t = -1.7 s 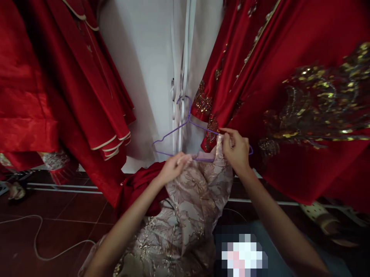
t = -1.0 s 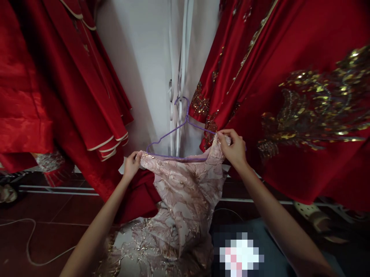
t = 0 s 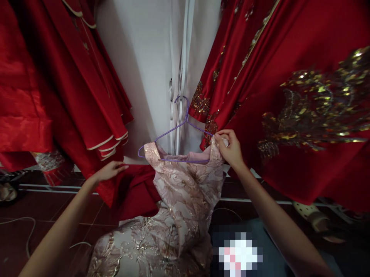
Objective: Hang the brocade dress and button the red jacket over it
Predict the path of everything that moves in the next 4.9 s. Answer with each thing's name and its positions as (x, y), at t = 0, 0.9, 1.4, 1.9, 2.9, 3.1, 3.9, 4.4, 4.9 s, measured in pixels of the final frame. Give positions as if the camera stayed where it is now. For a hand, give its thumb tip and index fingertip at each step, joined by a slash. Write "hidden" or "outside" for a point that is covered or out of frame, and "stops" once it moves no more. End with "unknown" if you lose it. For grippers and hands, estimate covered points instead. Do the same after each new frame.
pale pink brocade dress: (179, 214) (181, 214) (179, 215) (175, 216) (173, 216) (172, 217) (171, 224) stops
red jacket with jeweled buttons: (137, 191) (155, 178) (154, 179) (154, 170) (159, 168) (168, 156) (175, 159) stops
left hand: (128, 169)/(127, 172) (155, 131)/(153, 138) (153, 132)/(155, 138) (158, 134)/(156, 140) (160, 139)/(159, 141) (164, 145)/(160, 144) (179, 165)/(181, 160) (176, 164)/(175, 159) (178, 167)/(180, 164)
right hand: (217, 136)/(218, 134) (203, 151)/(201, 151) (178, 157)/(174, 158) (188, 136)/(190, 130) (225, 146)/(231, 148) (199, 147)/(201, 150) (182, 160)/(181, 158) (184, 164)/(184, 159) (184, 163)/(183, 159)

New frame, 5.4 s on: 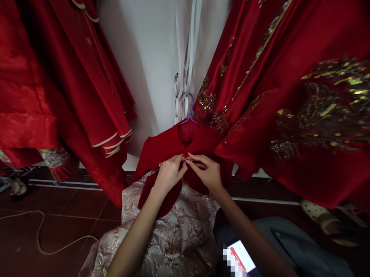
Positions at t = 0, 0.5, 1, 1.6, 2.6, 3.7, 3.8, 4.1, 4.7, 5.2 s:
left hand: (186, 164)/(187, 163) (183, 173)/(181, 159) (175, 166)/(166, 161) (188, 172)/(189, 172) (166, 170)/(166, 166) (172, 172)/(170, 165) (171, 172)/(169, 166) (170, 172)/(170, 168) (175, 191)/(178, 185) (174, 189)/(178, 187)
right hand: (190, 163)/(188, 155) (192, 170)/(196, 154) (194, 179)/(197, 172) (226, 158)/(223, 156) (172, 169)/(174, 163) (175, 168)/(175, 162) (175, 168)/(175, 162) (176, 167)/(175, 162) (196, 186)/(191, 186) (195, 187)/(194, 181)

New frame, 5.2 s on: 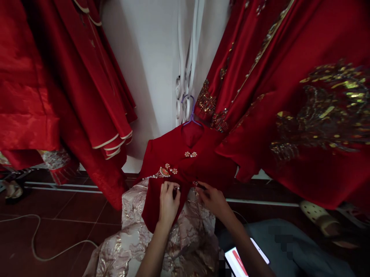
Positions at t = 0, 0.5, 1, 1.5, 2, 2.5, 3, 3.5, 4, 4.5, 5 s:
left hand: (176, 191)/(180, 188) (177, 190)/(177, 188) (176, 189)/(176, 187) (177, 191)/(176, 188) (176, 192)/(176, 190) (173, 194)/(172, 189) (176, 193)/(175, 194) (177, 193)/(175, 191) (179, 192)/(176, 192) stops
right hand: (197, 189)/(196, 183) (192, 192)/(195, 191) (178, 185)/(180, 184) (180, 187)/(181, 187) (180, 189)/(181, 188) (186, 193)/(188, 187) (182, 192)/(181, 189) stops

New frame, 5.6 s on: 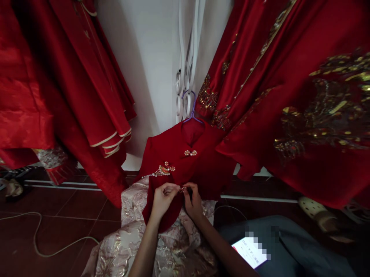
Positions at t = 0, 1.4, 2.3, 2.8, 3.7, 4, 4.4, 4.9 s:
pale pink brocade dress: (178, 226) (178, 226) (178, 226) (178, 226) (189, 213) (184, 218) (190, 219) (190, 220)
red jacket with jeweled buttons: (185, 165) (189, 168) (188, 169) (170, 157) (151, 197) stops
purple clothes hanger: (192, 117) (192, 117) (192, 117) (192, 117) (192, 117) (192, 117) (195, 124) (193, 125)
left hand: (179, 188)/(178, 187) (194, 154)/(192, 152) (168, 144)/(166, 131) (151, 143)/(154, 142) (155, 137)/(153, 146) (151, 156)/(149, 163) (189, 159)/(190, 160) (188, 165)/(192, 165)
right hand: (187, 191)/(185, 188) (189, 191)/(188, 189) (191, 139)/(206, 136) (219, 139)/(228, 147) (241, 137)/(238, 138) (251, 160)/(249, 161) (251, 155)/(247, 153) (269, 147)/(267, 147)

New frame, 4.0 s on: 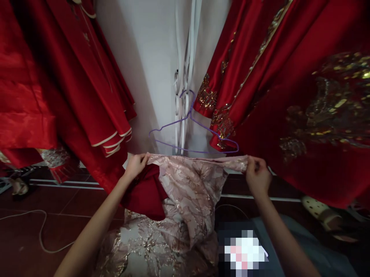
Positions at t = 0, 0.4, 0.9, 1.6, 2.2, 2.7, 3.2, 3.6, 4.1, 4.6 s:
pale pink brocade dress: (182, 215) (188, 216) (188, 217) (187, 212) stops
red jacket with jeweled buttons: (146, 194) (146, 194) (146, 194) (146, 194) (146, 194) (145, 193) (141, 191) (161, 179) stops
left hand: (151, 155)/(149, 162) (187, 158)/(188, 159) (186, 164)/(191, 163) (168, 152)/(168, 152) (148, 149)/(149, 148) (155, 164)/(147, 143) (136, 165)/(138, 165) (168, 124)/(169, 127) (166, 129)/(162, 131) (165, 129)/(161, 134)
right hand: (250, 159)/(248, 159) (249, 154)/(245, 152) (268, 146)/(265, 145) (231, 130)/(229, 130) (230, 129)/(229, 129) (225, 132)/(224, 132) (224, 132)/(223, 134) (224, 137)/(225, 140) (195, 148)/(199, 154) (183, 147)/(174, 145)

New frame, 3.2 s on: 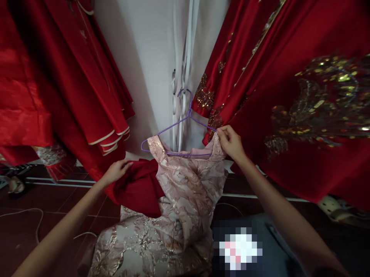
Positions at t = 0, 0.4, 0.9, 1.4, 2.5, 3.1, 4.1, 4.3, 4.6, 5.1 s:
pale pink brocade dress: (181, 209) (181, 208) (182, 208) (181, 206) (179, 204) (177, 208) (176, 211) (176, 216) stops
red jacket with jeweled buttons: (137, 189) (154, 175) (155, 178) (154, 176) (157, 168) (160, 164) (166, 161) (180, 151) (186, 154) (183, 146)
left hand: (133, 164)/(135, 163) (164, 124)/(165, 126) (162, 128)/(159, 130) (161, 128)/(157, 133) (161, 134)/(160, 137) (164, 139)/(162, 138) (165, 141)/(164, 140) (167, 141)/(166, 141) (164, 139)/(162, 139) (163, 148)/(161, 144)
right hand: (219, 132)/(218, 134) (218, 136)/(219, 140) (191, 147)/(195, 153) (179, 146)/(170, 144) (220, 133)/(216, 128) (239, 147)/(239, 141) (230, 148)/(228, 144) (205, 143)/(200, 140) (176, 169)/(174, 168) (192, 154)/(193, 148)

